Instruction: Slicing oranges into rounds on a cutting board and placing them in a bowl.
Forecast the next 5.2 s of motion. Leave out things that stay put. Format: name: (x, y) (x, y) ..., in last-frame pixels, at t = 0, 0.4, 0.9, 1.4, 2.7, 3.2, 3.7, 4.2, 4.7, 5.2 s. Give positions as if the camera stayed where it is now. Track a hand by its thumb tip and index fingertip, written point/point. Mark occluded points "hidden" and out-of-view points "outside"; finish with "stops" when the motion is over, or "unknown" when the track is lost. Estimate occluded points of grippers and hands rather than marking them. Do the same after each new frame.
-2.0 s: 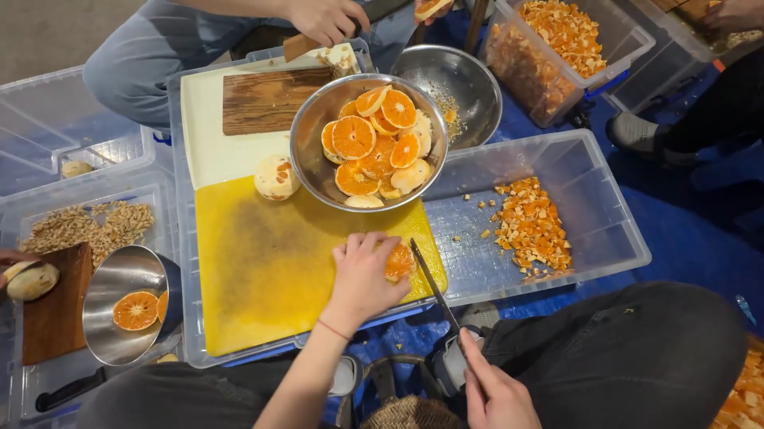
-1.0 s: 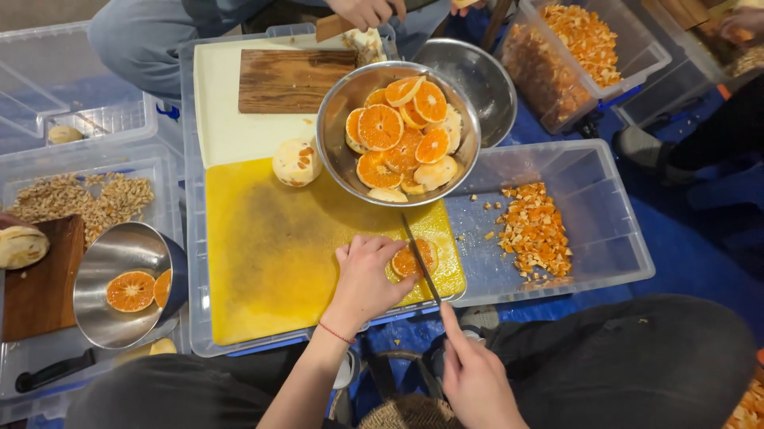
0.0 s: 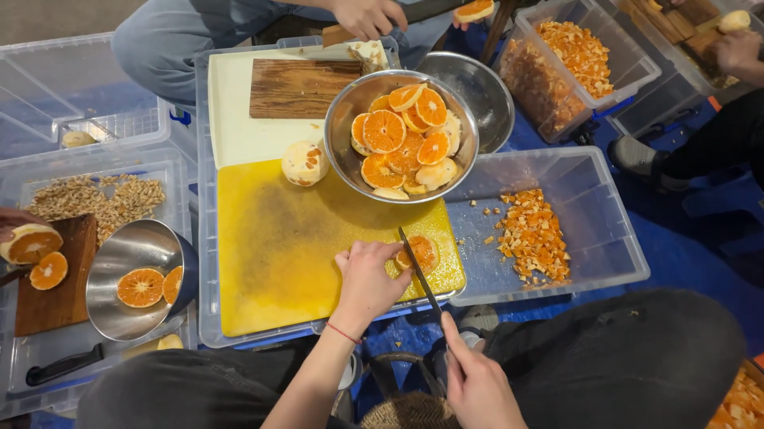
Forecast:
dark-bladed kitchen knife: (426, 286) (434, 292) (497, 263) (491, 254) (432, 288) (428, 283) (410, 271) (423, 307) (483, 281) (459, 289)
orange slice: (383, 131) (383, 131) (383, 131) (409, 136) (412, 253) (415, 250) (412, 251) (410, 253) (438, 255) (424, 254)
left hand: (408, 270)/(402, 249) (401, 276)/(389, 244) (395, 175)/(388, 161) (408, 138)/(397, 127) (410, 276)/(400, 238) (403, 269)/(396, 242) (398, 270)/(392, 243) (397, 270)/(389, 246) (452, 267)/(435, 238) (435, 272)/(411, 233)
right hand: (455, 368)/(447, 318) (465, 382)/(461, 333) (504, 325)/(510, 284) (503, 314)/(501, 274) (464, 375)/(458, 331) (459, 370)/(453, 325) (433, 351)/(427, 301) (453, 399)/(450, 346) (510, 364)/(507, 316) (491, 372)/(491, 331)

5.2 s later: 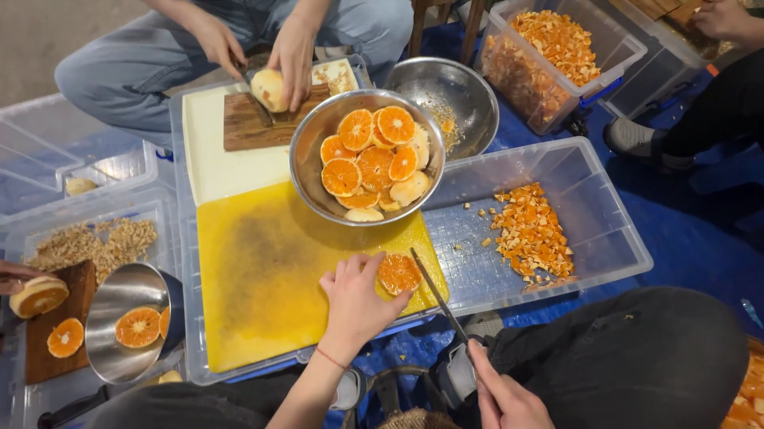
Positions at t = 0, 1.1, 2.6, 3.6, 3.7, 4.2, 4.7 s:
dark-bladed kitchen knife: (442, 304) (406, 283) (478, 268) (450, 284) (445, 295) (411, 294) (399, 294)
orange slice: (341, 178) (341, 178) (341, 149) (397, 282) (397, 282) (388, 288) (391, 282)
left hand: (411, 291)/(383, 254) (399, 299)/(384, 265) (342, 175)/(346, 163) (382, 272)/(362, 251) (391, 294)/(365, 254) (395, 306)/(376, 272) (383, 306)/(376, 279)
right hand: (482, 389)/(476, 346) (440, 360)/(429, 314) (494, 330)/(491, 285) (479, 368)/(479, 325) (479, 382)/(475, 340) (444, 371)/(434, 325) (431, 375)/(420, 325)

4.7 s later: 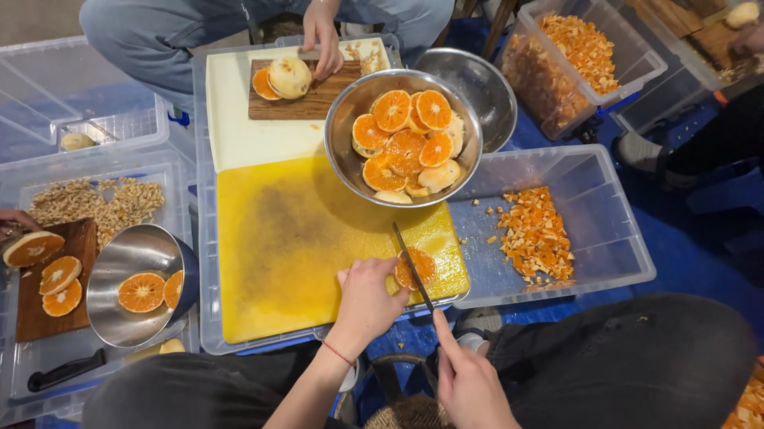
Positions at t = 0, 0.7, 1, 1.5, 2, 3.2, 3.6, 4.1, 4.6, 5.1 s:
dark-bladed kitchen knife: (419, 281) (474, 286) (453, 296) (431, 281) (417, 277) (527, 256) (487, 264) (510, 240) (442, 300) (422, 272)
orange slice: (414, 268) (434, 267) (421, 264) (415, 267) (413, 263) hidden hidden hidden hidden hidden
orange slice: (392, 111) (392, 111) (392, 111) (392, 111) (392, 111) (392, 111) (391, 115) (455, 188) (403, 265) (397, 263)
left hand: (405, 291)/(399, 264) (445, 279)/(427, 249) (426, 282)/(417, 234) (419, 286)/(410, 251) (410, 286)/(402, 259) (328, 235)/(319, 224) (395, 128)/(387, 130) (443, 176)/(431, 189) (406, 289)/(385, 248) (396, 286)/(377, 248)
right hand: (445, 363)/(439, 313) (499, 373)/(496, 327) (485, 385)/(479, 338) (460, 367)/(452, 314) (450, 358)/(440, 310) (534, 325)/(542, 286) (502, 328)/(505, 292) (525, 296)/(528, 260) (483, 391)/(475, 355) (453, 355)/(445, 314)

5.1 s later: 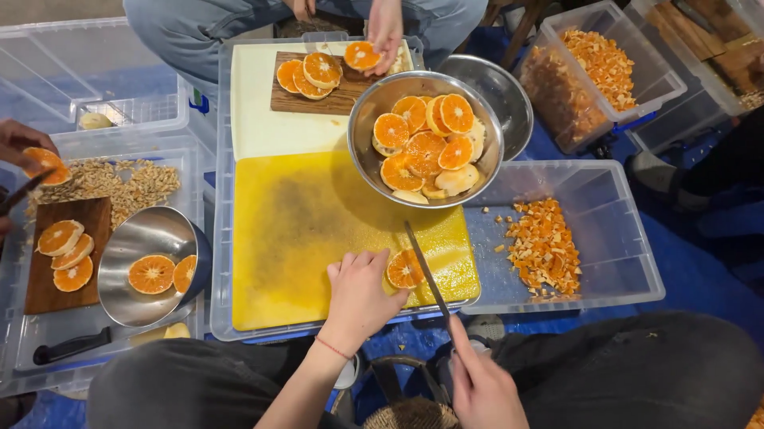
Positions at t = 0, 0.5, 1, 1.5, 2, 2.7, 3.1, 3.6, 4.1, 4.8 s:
dark-bladed kitchen knife: (431, 280) (414, 283) (417, 284) (473, 302) (448, 272) (447, 289) (433, 275) (501, 271) (501, 269) (457, 287)
orange slice: (406, 269) (406, 270) (408, 269) (440, 261) (431, 264) (445, 260) (443, 263) (509, 242) hidden hidden
left hand: (405, 292)/(388, 252) (394, 293)/(388, 270) (390, 287)/(389, 268) (442, 279)/(440, 243) (439, 282)/(436, 249) (427, 278)/(419, 258) (424, 274)/(421, 262) (398, 227)/(391, 216) (457, 120)/(443, 116) (429, 316)/(418, 256)
right hand: (457, 366)/(452, 324) (442, 373)/(439, 327) (440, 376)/(441, 330) (501, 394)/(501, 346) (462, 359)/(464, 310) (468, 382)/(469, 340) (449, 360)/(450, 312) (506, 345)/(510, 301) (506, 333)/(511, 295) (486, 378)/(484, 333)

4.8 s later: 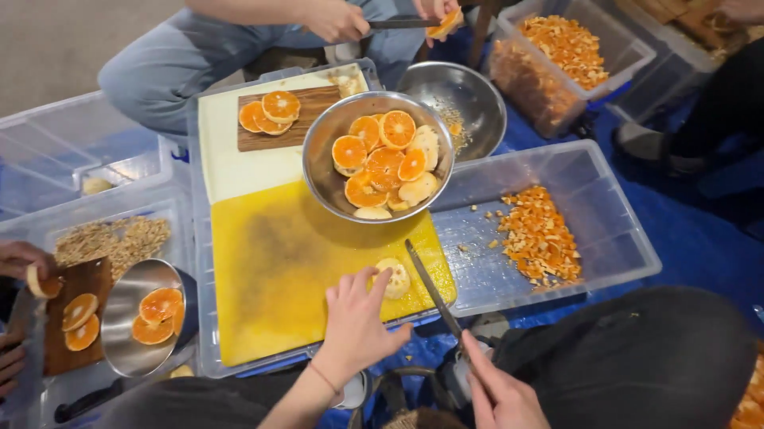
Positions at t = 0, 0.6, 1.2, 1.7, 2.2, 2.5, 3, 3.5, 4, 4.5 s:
dark-bladed kitchen knife: (436, 296) (422, 291) (414, 308) (457, 293) (445, 311) (419, 288) (417, 286) (406, 284) (407, 296) (473, 276)
pale orange end slice: (392, 278) (389, 279) (397, 277) (405, 273) (401, 280) (397, 282) (397, 276) (406, 270) (407, 269) (476, 250)
left hand: (408, 329)/(390, 271) (389, 295)/(380, 267) (385, 290)/(383, 276) (423, 282)/(395, 274) (408, 295)/(396, 264) (404, 294)/(397, 269) (399, 293)/(390, 268) (393, 291)/(391, 273) (388, 290)/(391, 290) (346, 257)/(336, 242)
right hand: (473, 385)/(466, 340) (455, 383)/(449, 340) (454, 401)/(444, 353) (479, 392)/(482, 345) (483, 402)/(472, 366) (446, 368)/(438, 322) (447, 369)/(440, 321) (435, 365)/(426, 317) (442, 381)/(428, 330) (490, 353)/(489, 303)

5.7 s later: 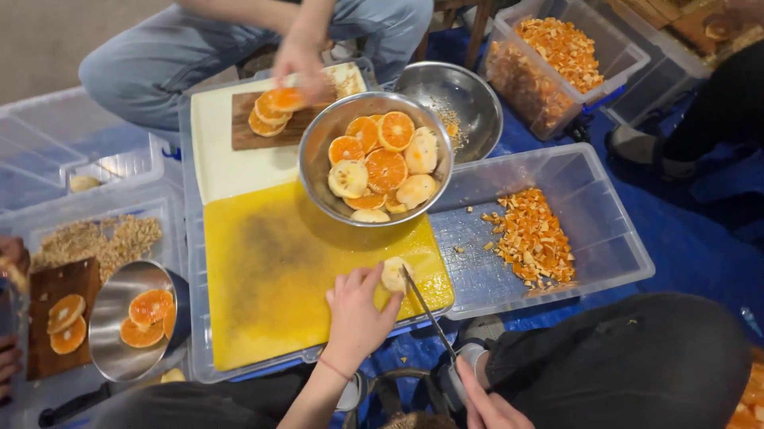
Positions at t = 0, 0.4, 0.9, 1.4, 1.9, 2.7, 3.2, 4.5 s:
dark-bladed kitchen knife: (431, 316) (421, 294) (406, 288) (452, 301) (418, 299) (408, 283) (429, 307) (501, 271)
pale orange end slice: (395, 274) (390, 277) (395, 275) (403, 271) (387, 290) (397, 273) (398, 273) hidden
orange slice: (286, 99) (286, 99) (286, 99) (286, 99) (286, 99) (286, 99) (286, 99) (366, 145)
left hand: (398, 295)/(383, 266) (387, 287)/(378, 270) (385, 289)/(384, 275) (402, 291)/(407, 256) (398, 298)/(390, 276) (386, 286)/(384, 270) (376, 283)/(380, 293) (360, 152)/(349, 150)
right hand: (476, 407)/(459, 368) (455, 382)/(449, 343) (433, 364)/(428, 323) (486, 387)/(483, 344) (459, 392)/(445, 350) (443, 369)/(434, 326) (472, 397)/(462, 359) (512, 339)/(517, 298)

